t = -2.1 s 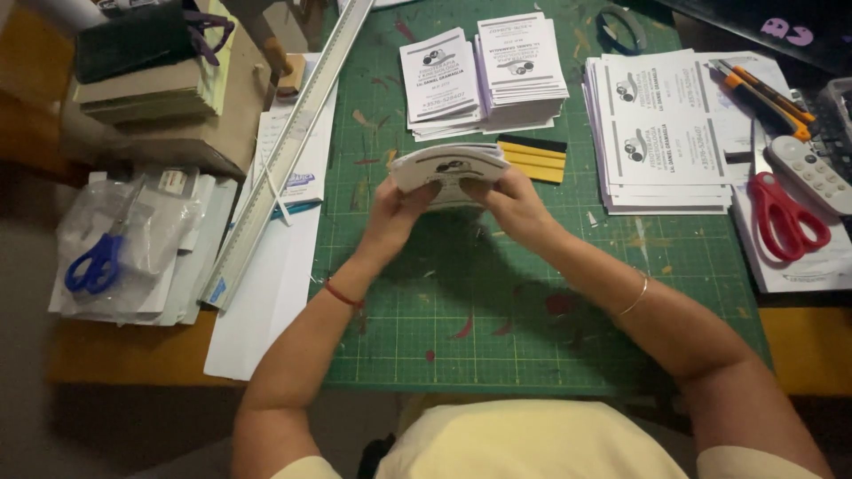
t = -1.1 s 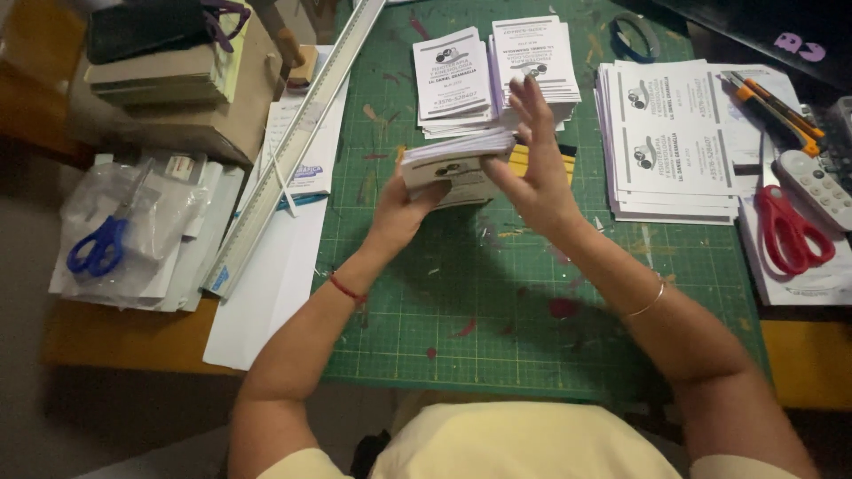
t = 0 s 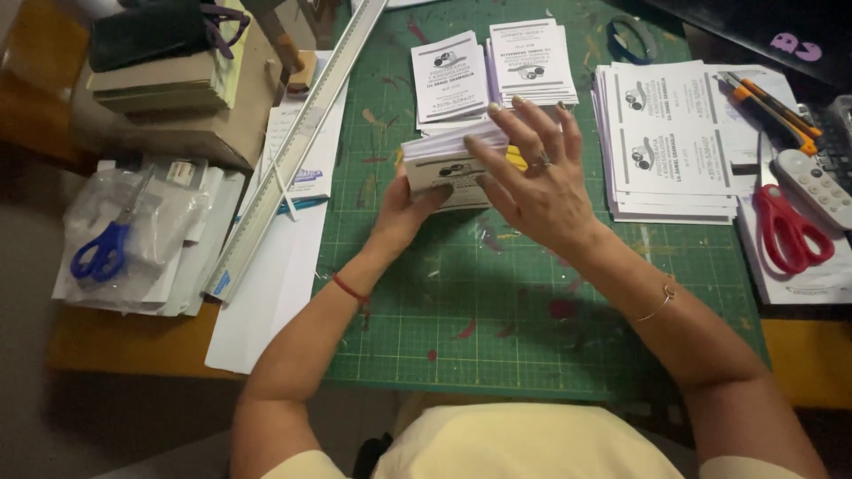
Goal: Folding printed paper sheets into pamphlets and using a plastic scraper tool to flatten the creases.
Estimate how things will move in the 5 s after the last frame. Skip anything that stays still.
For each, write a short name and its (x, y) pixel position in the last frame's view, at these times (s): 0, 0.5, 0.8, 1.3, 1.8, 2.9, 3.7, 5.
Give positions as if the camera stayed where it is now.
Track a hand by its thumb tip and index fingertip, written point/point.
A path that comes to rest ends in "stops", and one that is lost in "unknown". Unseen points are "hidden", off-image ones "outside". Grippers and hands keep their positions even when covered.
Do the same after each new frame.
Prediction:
left hand: (457, 185)/(438, 151) (452, 185)/(439, 155) (454, 185)/(444, 154) (452, 185)/(437, 155) (449, 187)/(437, 153) (449, 186)/(445, 164) (442, 192)/(446, 167) (444, 186)/(440, 160)
right hand: (484, 170)/(464, 141) (492, 170)/(513, 95) (473, 200)/(490, 132) (477, 187)/(502, 109) (479, 169)/(483, 116) (496, 162)/(496, 161) (554, 111)/(558, 111) (500, 172)/(514, 139)

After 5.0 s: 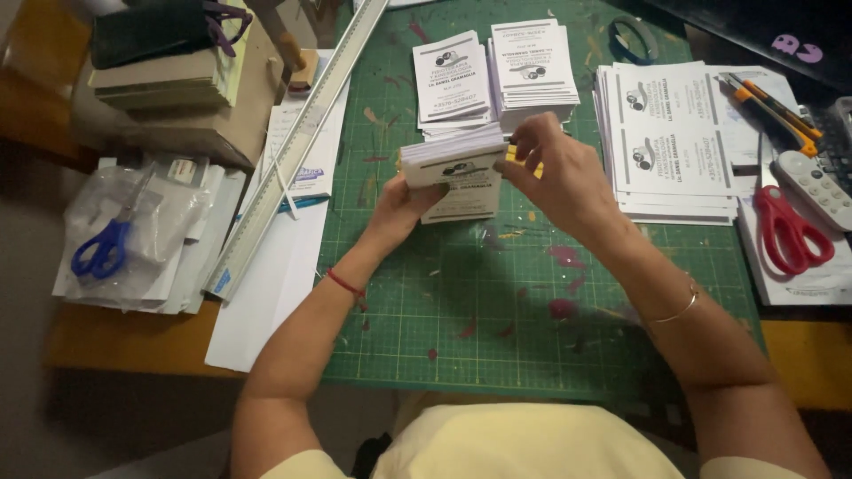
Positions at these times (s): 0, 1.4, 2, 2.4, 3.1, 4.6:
stack of folded pamphlets: (455, 173) (421, 146) (437, 161) (457, 147) (441, 164) (456, 195)
left hand: (446, 184)/(442, 159) (436, 173)/(429, 155) (429, 175)/(422, 158) (456, 212)/(440, 146) (432, 162)/(435, 154) (435, 184)/(437, 166)
right hand: (502, 171)/(517, 138) (475, 194)/(471, 197) (461, 195)/(469, 213) (481, 177)/(479, 190) (525, 145)/(518, 179) (493, 171)/(493, 189)

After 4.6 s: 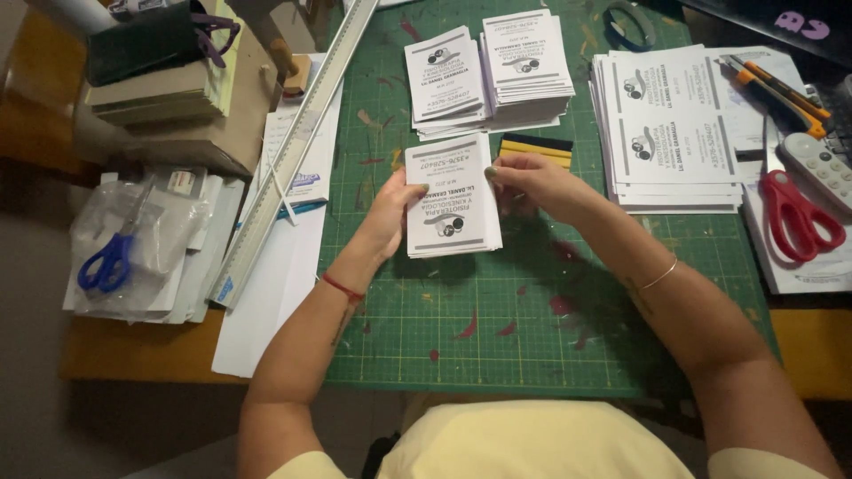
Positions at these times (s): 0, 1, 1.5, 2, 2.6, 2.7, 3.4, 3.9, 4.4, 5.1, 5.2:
stack of folded pamphlets: (451, 196) (454, 210) (451, 208) (451, 209) (449, 210) (449, 210) (446, 210) (446, 208) (450, 212) stops
yellow and black plastic scraper: (537, 150) (514, 153) (520, 151) (518, 151) (486, 166) (475, 180) (461, 169) (487, 137) (488, 169) (481, 186) (479, 192)
left hand: (430, 185)/(431, 167) (432, 199)/(426, 159) (490, 260)/(497, 221) (487, 264)/(489, 213) (498, 286)/(507, 227) (499, 288)/(506, 230) (495, 289)/(504, 238) (490, 263)/(505, 220) (479, 152)/(489, 115) (493, 159)/(497, 121) (492, 160)/(497, 121)
right hand: (486, 169)/(487, 187) (517, 163)/(528, 162) (526, 171)/(542, 142) (531, 169)/(541, 153) (510, 179)/(510, 172) (499, 191)/(495, 175) (499, 176)/(491, 175) (522, 138)/(520, 141) (506, 175)/(492, 165) (486, 195)/(495, 177) (488, 200)/(501, 190)

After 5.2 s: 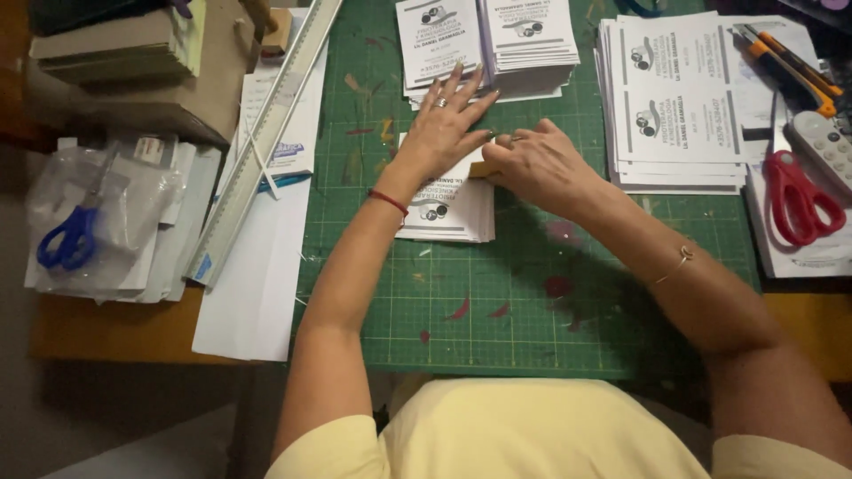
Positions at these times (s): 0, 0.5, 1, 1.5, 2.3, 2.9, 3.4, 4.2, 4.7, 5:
yellow and black plastic scraper: (485, 169) (482, 155) (473, 191) (471, 216) (524, 140) (482, 153) (483, 121) (550, 115) (540, 132) (530, 135)
left hand: (491, 133)/(497, 89) (493, 131)/(499, 91) (491, 129)/(495, 88) (493, 130)/(496, 86) (491, 220)/(498, 208) (492, 272)/(506, 232) (492, 269)/(510, 226) (487, 240)/(497, 201) (462, 216)/(462, 182) (463, 224)/(456, 183)
right hand: (485, 176)/(500, 165) (482, 168)/(488, 145) (473, 206)/(487, 182) (470, 229)/(483, 203) (514, 163)/(541, 138) (485, 166)/(495, 148) (485, 134)/(500, 113) (528, 121)/(544, 107) (528, 127)/(547, 107) (526, 132)/(537, 114)

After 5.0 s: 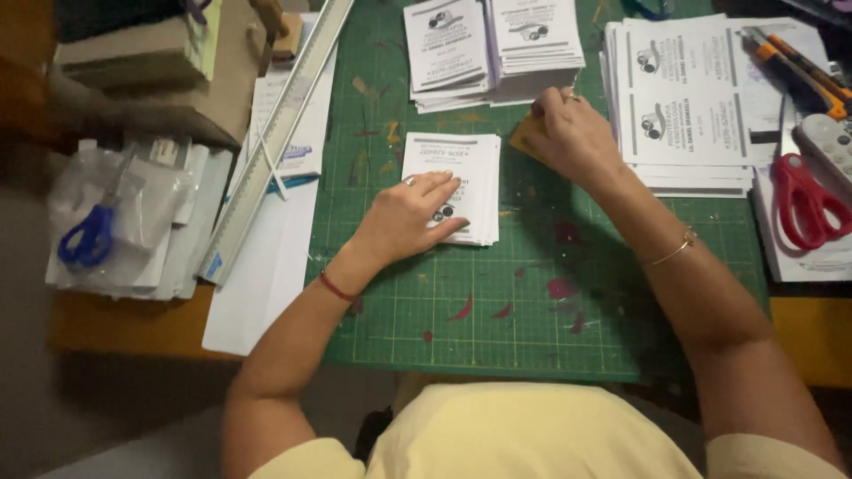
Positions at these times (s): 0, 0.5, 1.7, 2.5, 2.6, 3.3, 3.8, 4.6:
stack of folded pamphlets: (451, 188) (450, 183) (447, 181) (444, 181) (444, 181) (448, 148) (449, 149) (442, 141)
yellow and black plastic scraper: (531, 136) (526, 155) (530, 176) (591, 134) stops
left hand: (465, 223)/(458, 183) (477, 261)/(473, 169) (479, 241)/(473, 176) (453, 222)/(459, 183) (448, 218)/(454, 184) (419, 167)/(416, 137) (433, 186)/(417, 140) (423, 171)/(421, 150)
right hand: (529, 133)/(539, 115) (508, 149)/(518, 128) (508, 168)/(511, 149) (490, 197)/(456, 166) (474, 187)/(460, 178) (481, 161)/(470, 143) (467, 184)/(480, 129) (471, 169)/(466, 151)

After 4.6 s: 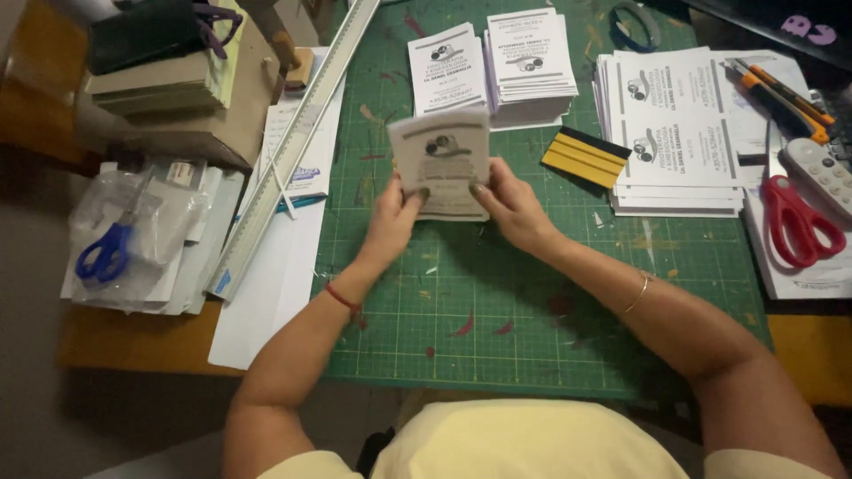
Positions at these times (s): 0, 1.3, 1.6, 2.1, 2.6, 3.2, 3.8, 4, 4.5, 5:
stack of folded pamphlets: (443, 164) (441, 45) (447, 60) (455, 66) stops
yellow and black plastic scraper: (586, 157) (586, 157) (586, 157) (586, 157) (586, 157) (586, 157) (569, 153) (569, 153) (554, 80) (540, 75)
left hand: (425, 192)/(424, 173) (428, 69)/(423, 59) (427, 75)/(423, 64) (428, 82)/(416, 76) (430, 83)/(415, 76) (433, 90)/(413, 81) (453, 111)/(432, 80) (489, 160)/(477, 120) (529, 228)/(524, 184) (529, 227)/(525, 183)
right hand: (471, 190)/(466, 173) (463, 213)/(452, 211) (463, 213)/(452, 212) (461, 212)/(451, 211) (460, 213)/(451, 211) (461, 221)/(449, 211) (564, 172)/(569, 132) (566, 172)/(574, 136) (552, 101)/(566, 75) (547, 83)/(563, 55)

